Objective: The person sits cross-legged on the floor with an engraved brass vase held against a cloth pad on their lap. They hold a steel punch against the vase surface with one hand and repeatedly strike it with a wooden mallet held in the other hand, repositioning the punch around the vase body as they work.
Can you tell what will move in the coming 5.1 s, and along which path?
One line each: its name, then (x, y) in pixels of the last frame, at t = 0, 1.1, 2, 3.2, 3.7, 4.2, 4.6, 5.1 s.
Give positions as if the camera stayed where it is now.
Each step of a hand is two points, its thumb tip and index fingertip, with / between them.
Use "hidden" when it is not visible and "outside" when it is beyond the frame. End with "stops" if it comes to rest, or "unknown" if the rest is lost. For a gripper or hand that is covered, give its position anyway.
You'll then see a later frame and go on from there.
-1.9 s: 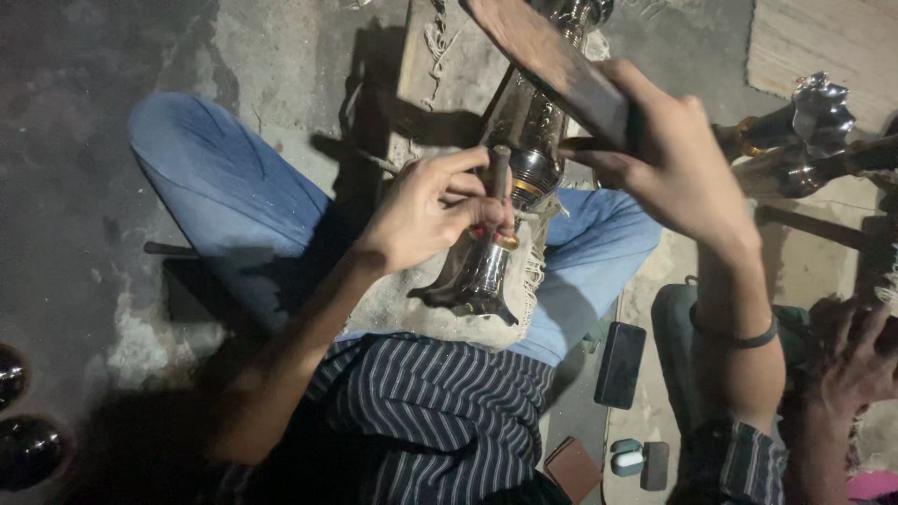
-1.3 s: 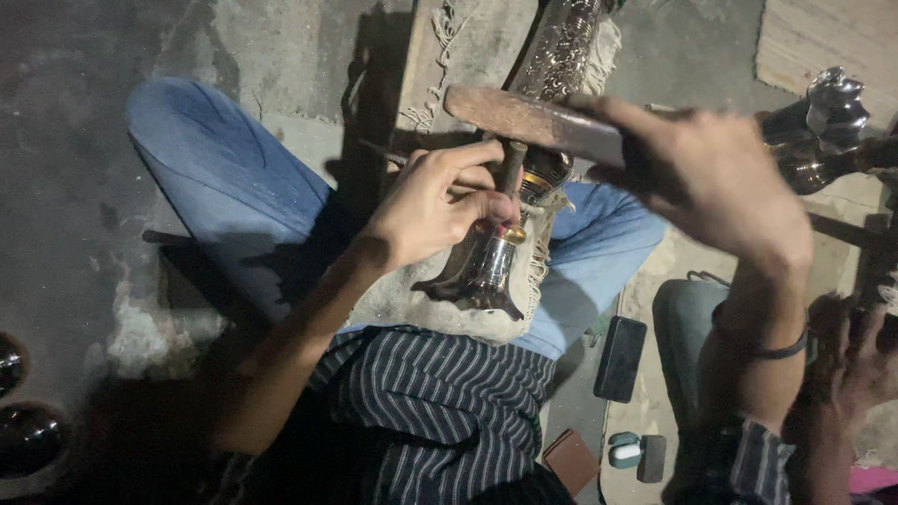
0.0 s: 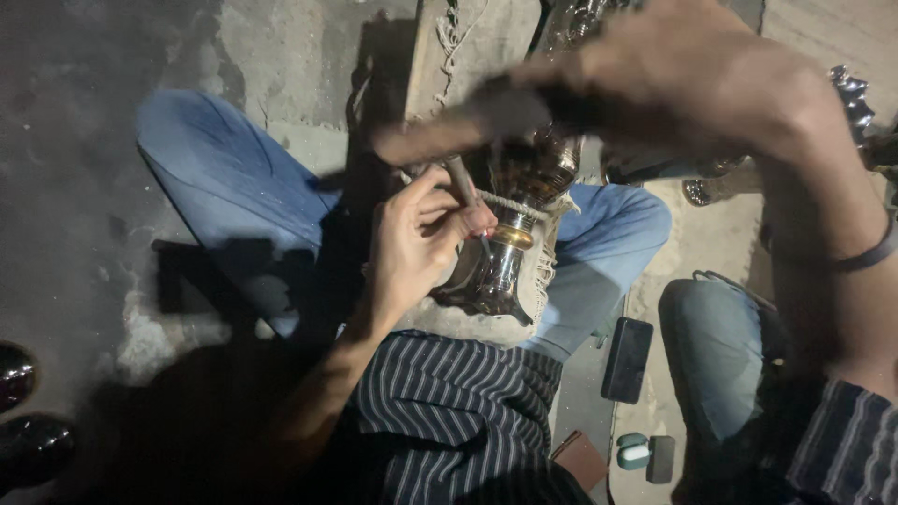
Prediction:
steel punch: (467, 196) (463, 199) (477, 185) (478, 187) (467, 191) (458, 201) (458, 211) (453, 213)
wooden mallet: (505, 112) (473, 29) (538, 112) (520, 51) (528, 119) (476, 80) (452, 106) (436, 82)
left hand: (488, 211)/(474, 202) (474, 204)/(465, 190) (494, 201)/(487, 179) (485, 204)/(495, 177) (485, 198)/(476, 184) (467, 203)/(464, 202) (463, 209)/(460, 207) (461, 213)/(454, 210)
right hand: (599, 122)/(515, 60) (563, 83)/(571, 41) (616, 112)/(538, 47) (615, 129)/(547, 33) (614, 133)/(517, 69) (559, 93)/(542, 74) (519, 91)/(491, 58) (516, 89)/(491, 61)

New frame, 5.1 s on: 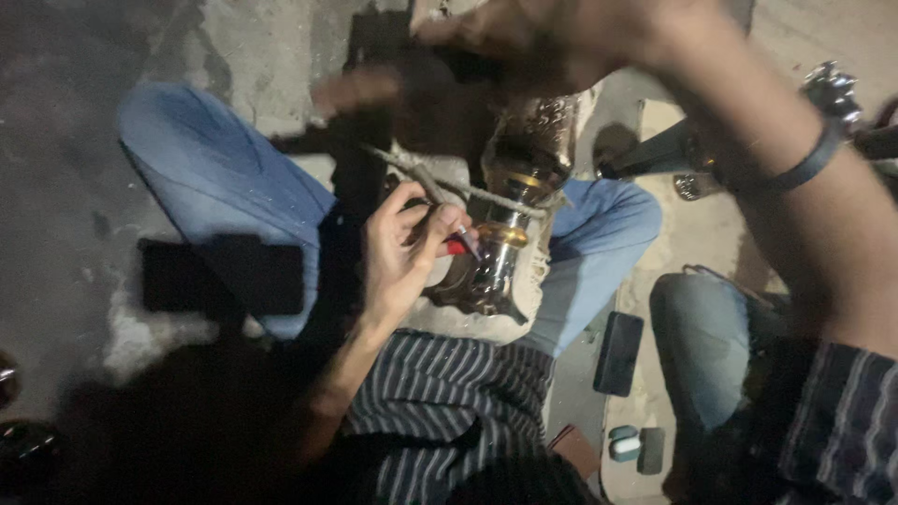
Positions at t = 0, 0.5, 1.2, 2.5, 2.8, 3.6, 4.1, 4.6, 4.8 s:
steel punch: (446, 210) (387, 213) (428, 212) (564, 168) (569, 172) (569, 207) (557, 176) (561, 168) (562, 170)
wooden mallet: (428, 77) (571, 143) (579, 205) (792, 166) (764, 131) (704, 242) (760, 250) (717, 181) (812, 150)
left hand: (455, 210)/(447, 208) (395, 213)/(394, 208) (431, 235)/(438, 219) (530, 181)/(576, 144) (534, 177)/(580, 148) (545, 216)/(588, 189) (545, 185)/(586, 173) (534, 174)/(579, 143) (537, 177)/(576, 154)
right hand: (509, 84)/(484, 56) (598, 206)/(591, 154) (523, 243)/(540, 225) (731, 204)/(793, 162) (691, 202)/(790, 114) (661, 260)/(665, 223) (675, 284)/(765, 256) (702, 219)/(826, 172) (712, 198)/(845, 126)

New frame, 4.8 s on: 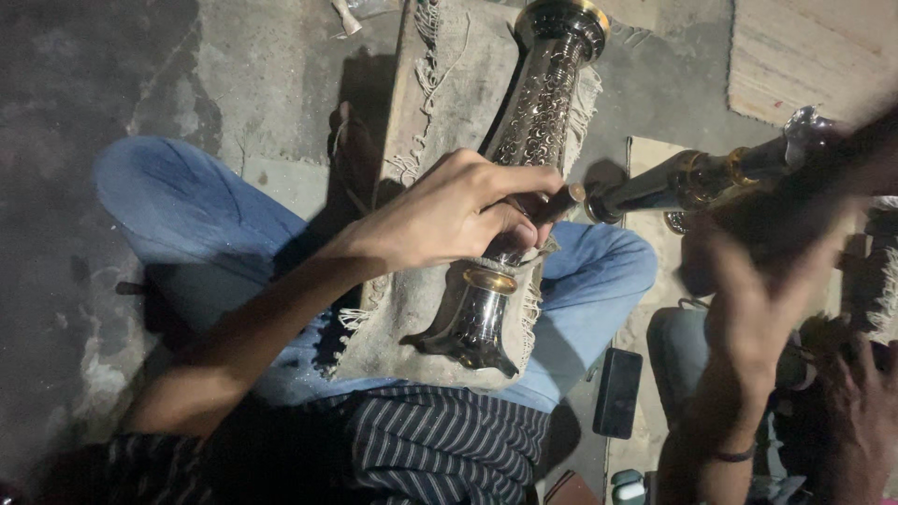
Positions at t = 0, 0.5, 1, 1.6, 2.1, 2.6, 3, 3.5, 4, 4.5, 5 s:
steel punch: (551, 209) (537, 205) (531, 194) (511, 195) (470, 192) (394, 174) (476, 187) (551, 200) (549, 200) (553, 214) (552, 237)
wooden mallet: (800, 189) (650, 212) (797, 134) (584, 143) (500, 117) (596, 239) (503, 459) (751, 261) (768, 160) (656, 224) (735, 262)
left hand: (527, 216)/(566, 193) (519, 225)/(551, 216) (517, 221)/(533, 185) (501, 208)/(509, 180) (483, 216)/(472, 209) (413, 188)/(404, 167) (481, 222)/(489, 192) (526, 217)/(559, 183) (526, 220)/(556, 188) (512, 210)/(561, 202) (518, 232)/(558, 223)
right hand: (704, 235)/(831, 168) (686, 258)/(670, 175) (736, 203)/(826, 120) (631, 187)/(594, 107) (612, 121)/(530, 73) (614, 292)/(631, 228) (521, 419)/(543, 386) (689, 307)/(699, 267) (711, 237)/(714, 184) (684, 259)/(691, 182) (684, 303)/(738, 209)

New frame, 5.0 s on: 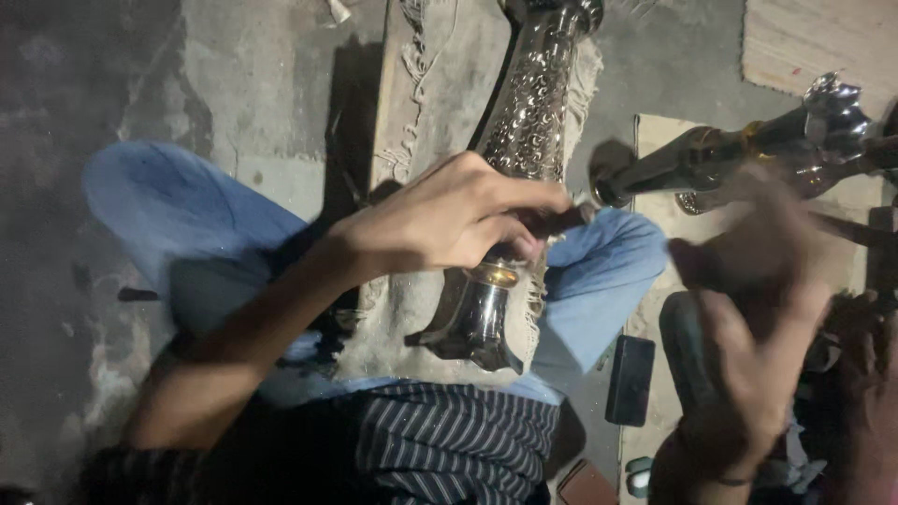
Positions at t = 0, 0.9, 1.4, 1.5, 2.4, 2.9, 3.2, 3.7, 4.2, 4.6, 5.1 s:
steel punch: (556, 226) (550, 195) (545, 200) (545, 203) (515, 197) (468, 180) (458, 175) (439, 179) (501, 197) (502, 194) (503, 210)
wooden mallet: (751, 245) (805, 206) (785, 184) (782, 170) (615, 141) (526, 92) (480, 24) (614, 91) (614, 250) (807, 140) (567, 158)
left hand: (520, 223)/(562, 212) (525, 210)/(554, 188) (523, 212)/(562, 187) (523, 224)/(557, 182) (504, 211)/(520, 197) (481, 197)/(470, 187) (478, 198)/(464, 185) (463, 200)/(453, 173) (518, 209)/(512, 178) (506, 203)/(506, 178) (509, 215)/(520, 211)
right hand: (697, 290)/(754, 189) (736, 195)/(785, 158) (699, 226)/(843, 163) (682, 220)/(810, 153) (650, 154)/(658, 85) (592, 106)/(553, 58) (583, 75)/(518, 50) (606, 167)/(626, 52) (574, 254)/(593, 238) (681, 190)/(767, 100) (669, 147)/(616, 83)

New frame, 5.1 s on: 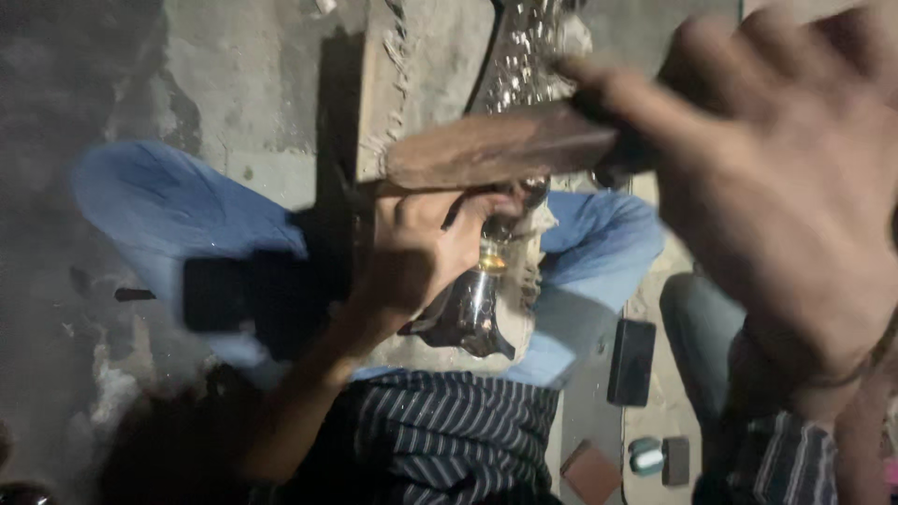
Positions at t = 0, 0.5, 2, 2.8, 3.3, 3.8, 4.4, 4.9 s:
steel punch: (494, 196) (522, 164) (492, 162) (462, 167) (474, 175) (498, 156) (503, 156) (493, 168)
wooden mallet: (554, 140) (660, 206) (565, 87) (559, 56) (533, 104) (607, 30) (782, 26) (549, 82)
left hand: (500, 201)/(511, 197) (511, 188)/(540, 145) (490, 179)/(491, 167) (477, 179)/(469, 174) (476, 177)/(483, 180) (497, 178)/(506, 160) (490, 171)/(518, 153) (490, 175)/(511, 169)
right hand: (657, 125)/(600, 60) (608, 232)/(633, 205) (641, 85)/(617, 0) (644, 64)/outside (628, 80)/outside (647, 88)/(616, 14) (688, 89)/outside (594, 102)/outside

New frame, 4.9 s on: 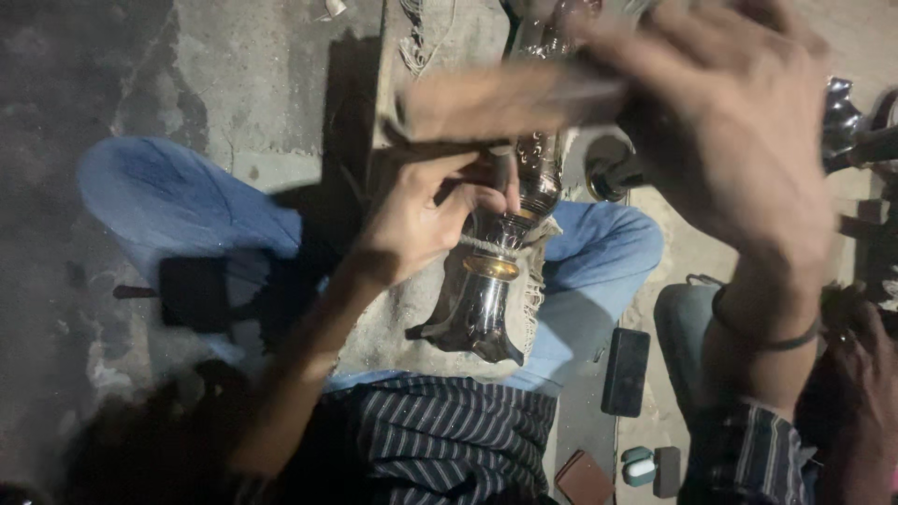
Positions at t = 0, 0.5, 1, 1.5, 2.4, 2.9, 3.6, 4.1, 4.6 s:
steel punch: (502, 177) (460, 163) (453, 172) (420, 172) (310, 227) (299, 206) (286, 184) (282, 179) (283, 154)
wooden mallet: (561, 95) (470, 33) (438, 13) (553, 33) (548, 325) (424, 401) (410, 403) (411, 398) (401, 408)
engraved brass vase: (529, 161) (529, 161) (529, 161) (529, 161) (529, 161) (519, 158) (511, 157) (488, 160) (501, 160)
left hand: (499, 184)/(520, 179) (477, 183)/(470, 175) (464, 193)/(463, 189) (437, 174)/(422, 164) (327, 230)/(304, 213) (319, 206)/(295, 189) (301, 185)/(272, 165) (298, 179)/(271, 163) (304, 157)/(276, 138)
right hand: (603, 116)/(602, 16) (572, 68)/(520, 25) (554, 48)/outside (626, 97)/outside (515, 340)/(540, 301) (465, 376)/(445, 334) (465, 371)/(429, 338) (459, 372)/(428, 340) (445, 376)/(418, 343)

